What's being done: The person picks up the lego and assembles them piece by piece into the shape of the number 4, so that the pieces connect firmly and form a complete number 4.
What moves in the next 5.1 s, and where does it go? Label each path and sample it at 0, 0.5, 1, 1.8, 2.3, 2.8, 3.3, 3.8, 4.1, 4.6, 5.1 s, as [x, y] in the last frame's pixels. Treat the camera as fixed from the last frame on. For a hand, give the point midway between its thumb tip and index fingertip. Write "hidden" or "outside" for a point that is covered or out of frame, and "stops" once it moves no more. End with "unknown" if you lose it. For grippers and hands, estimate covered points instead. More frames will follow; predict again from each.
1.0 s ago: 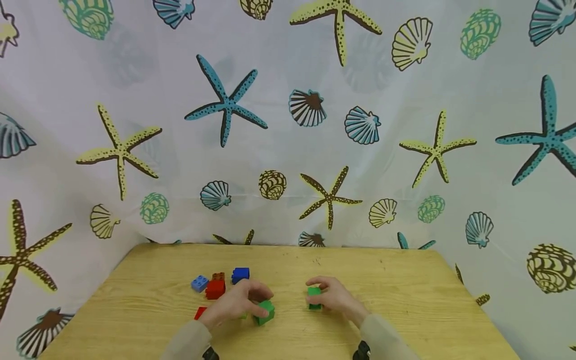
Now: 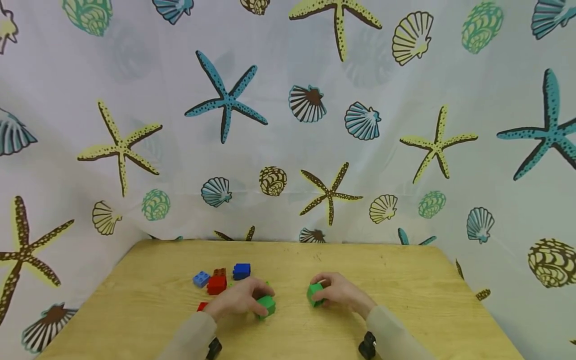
green square brick: [265, 306] [264, 304] [268, 294] [276, 284] [279, 284] [288, 283] [295, 289] [300, 293] stops
green square brick: [315, 294] [315, 294] [312, 296] [306, 303] [302, 304] [299, 305] [299, 307] stops
left hand: [258, 291] [258, 288] [261, 276] [265, 269] [268, 269] [277, 270] [283, 278] [286, 282] stops
right hand: [294, 279] [294, 279] [292, 283] [286, 291] stops

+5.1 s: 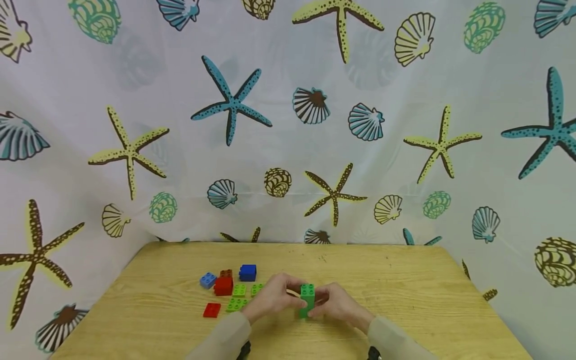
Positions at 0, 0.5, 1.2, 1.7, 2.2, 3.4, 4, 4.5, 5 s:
left hand: [294, 285] [295, 283] [295, 285] [295, 286] [284, 276] [253, 272] [253, 278] stops
right hand: [289, 293] [290, 292] [290, 292] [291, 288] [291, 280] stops

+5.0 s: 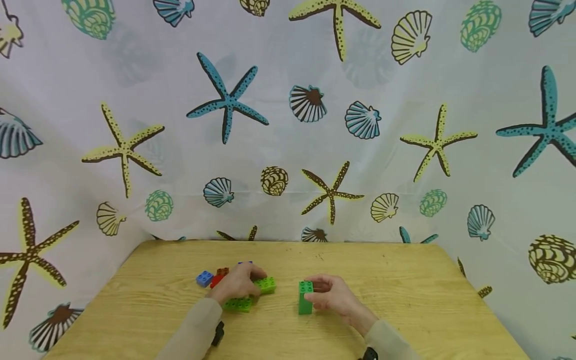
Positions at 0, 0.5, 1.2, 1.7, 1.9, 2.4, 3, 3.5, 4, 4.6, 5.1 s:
long lime green plate: [264, 286] [268, 272] [274, 268] [284, 273] [289, 277] [296, 281] stops
left hand: [252, 275] [257, 263] [263, 260] [272, 263] [277, 266] [284, 269] [289, 272] [291, 273] [292, 273] [291, 273] [283, 267]

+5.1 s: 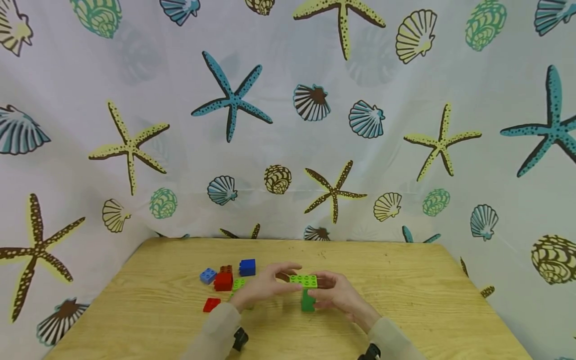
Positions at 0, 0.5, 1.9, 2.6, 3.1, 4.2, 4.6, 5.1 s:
long lime green plate: [241, 300] [241, 300] [241, 300] [246, 304] [251, 301] [264, 285] [270, 285] [275, 281]
left hand: [286, 265] [273, 270] [238, 288] [238, 292] [242, 287] [258, 272] [264, 270] [268, 266]

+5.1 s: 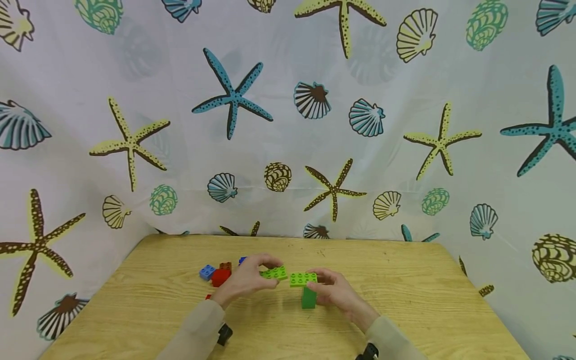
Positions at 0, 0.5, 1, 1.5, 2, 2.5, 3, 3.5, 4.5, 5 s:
long lime green plate: [274, 273] [282, 273] [286, 274] [290, 275] stops
left hand: [268, 264] [275, 265] [279, 265] [283, 266] [288, 265] [287, 265] [287, 265] [285, 263] [261, 261] [247, 269]

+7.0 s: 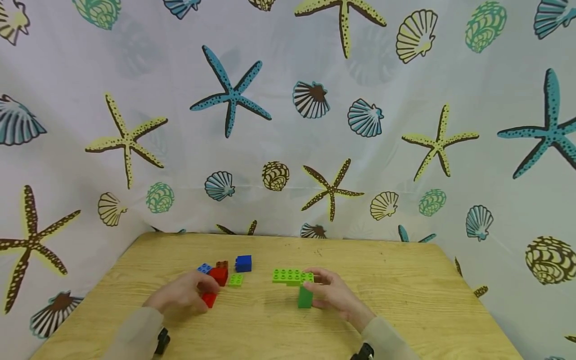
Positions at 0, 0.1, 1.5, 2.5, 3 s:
flat red square plate: [209, 300] [209, 300] [240, 286] [262, 280] [271, 279]
left hand: [207, 288] [207, 289] [238, 273] [256, 268] [267, 266]

